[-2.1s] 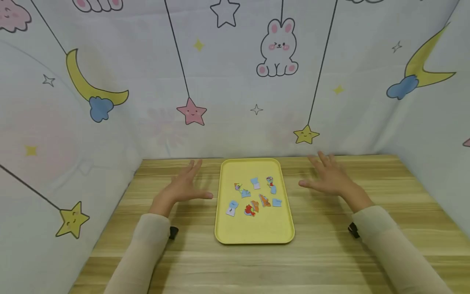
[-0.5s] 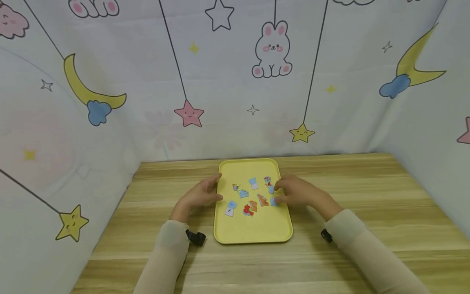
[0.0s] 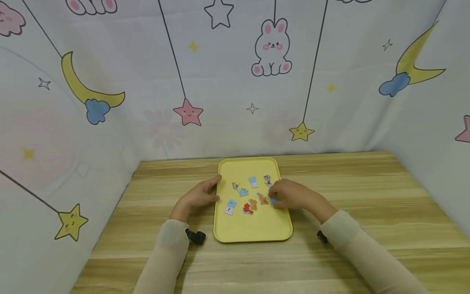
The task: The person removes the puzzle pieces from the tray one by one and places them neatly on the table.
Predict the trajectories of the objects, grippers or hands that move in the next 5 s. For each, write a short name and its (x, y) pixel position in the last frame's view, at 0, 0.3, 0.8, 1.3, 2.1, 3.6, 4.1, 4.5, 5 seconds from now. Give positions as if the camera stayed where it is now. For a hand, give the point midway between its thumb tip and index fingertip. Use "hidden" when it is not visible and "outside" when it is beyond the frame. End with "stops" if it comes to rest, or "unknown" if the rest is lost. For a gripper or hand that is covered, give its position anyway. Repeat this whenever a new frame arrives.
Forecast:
small light blue puzzle piece: (274, 201) (273, 201) (274, 199) (288, 187) (299, 183) hidden hidden hidden hidden
right hand: (267, 201) (266, 202) (267, 200) (280, 186) (290, 182) (262, 183) stops

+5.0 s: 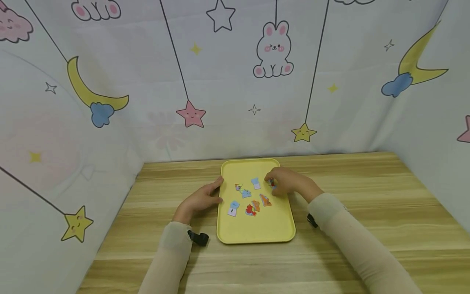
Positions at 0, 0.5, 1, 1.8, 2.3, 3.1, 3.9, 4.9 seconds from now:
long blue and red puzzle piece: (272, 183) (272, 182) (272, 181) (286, 177) (296, 176) (305, 178) (311, 179) hidden
right hand: (265, 185) (264, 185) (265, 184) (278, 178) (287, 179) (296, 180) (303, 182) (287, 180)

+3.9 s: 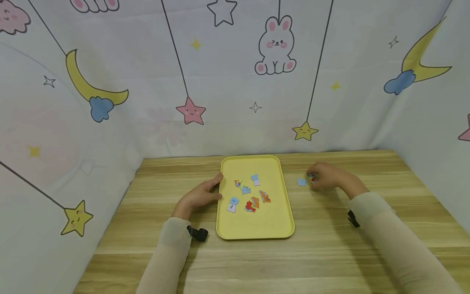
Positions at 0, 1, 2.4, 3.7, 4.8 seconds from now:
orange and blue puzzle piece: (265, 197) (265, 197) (264, 195) (264, 196) (274, 186)
right hand: (304, 181) (287, 178) (256, 195) (263, 197) (270, 190)

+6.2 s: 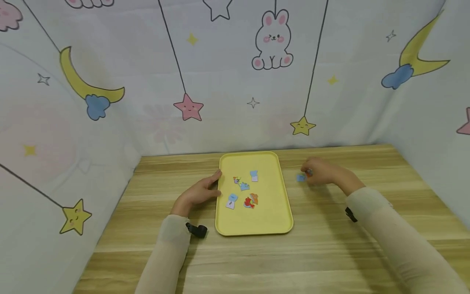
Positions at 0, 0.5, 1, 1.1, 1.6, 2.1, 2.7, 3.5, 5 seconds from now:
orange and blue puzzle piece: (308, 172) (316, 173) (318, 174) (319, 174) (322, 175) hidden hidden hidden (322, 177)
right hand: (303, 178) (310, 178) (309, 174) (310, 174) (315, 177) (296, 171) (276, 168) (261, 167) (248, 178)

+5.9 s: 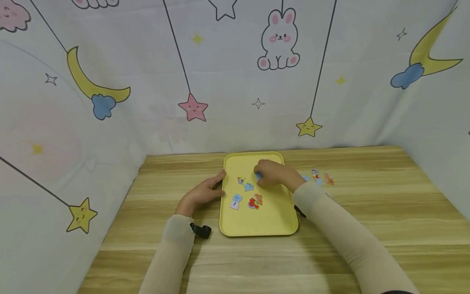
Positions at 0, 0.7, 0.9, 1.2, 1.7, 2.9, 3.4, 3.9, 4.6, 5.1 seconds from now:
blue and white puzzle piece: (259, 176) (266, 174) (271, 173) (278, 171) (290, 168) (322, 171) (333, 171) (337, 173) hidden hidden
right hand: (256, 179) (259, 175) (263, 174) (270, 173) (283, 170) (312, 170) (322, 171) (327, 173) (322, 168) (295, 171)

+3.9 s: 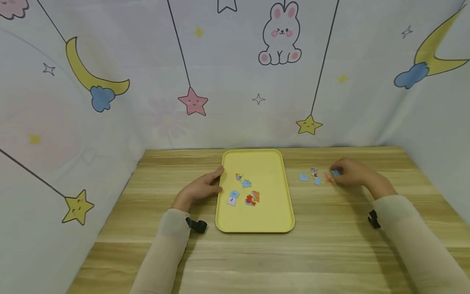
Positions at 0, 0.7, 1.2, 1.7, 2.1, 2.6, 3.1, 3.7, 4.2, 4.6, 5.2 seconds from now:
orange puzzle piece: (256, 195) (256, 195) (256, 195) (256, 195) (256, 195) (255, 195) (255, 194) (256, 192) (260, 190) (264, 187) (277, 179)
right hand: (327, 173) (321, 168) (293, 170) (265, 183) (253, 191) (255, 197) (255, 196) (254, 196) (258, 193) (259, 191) (273, 185)

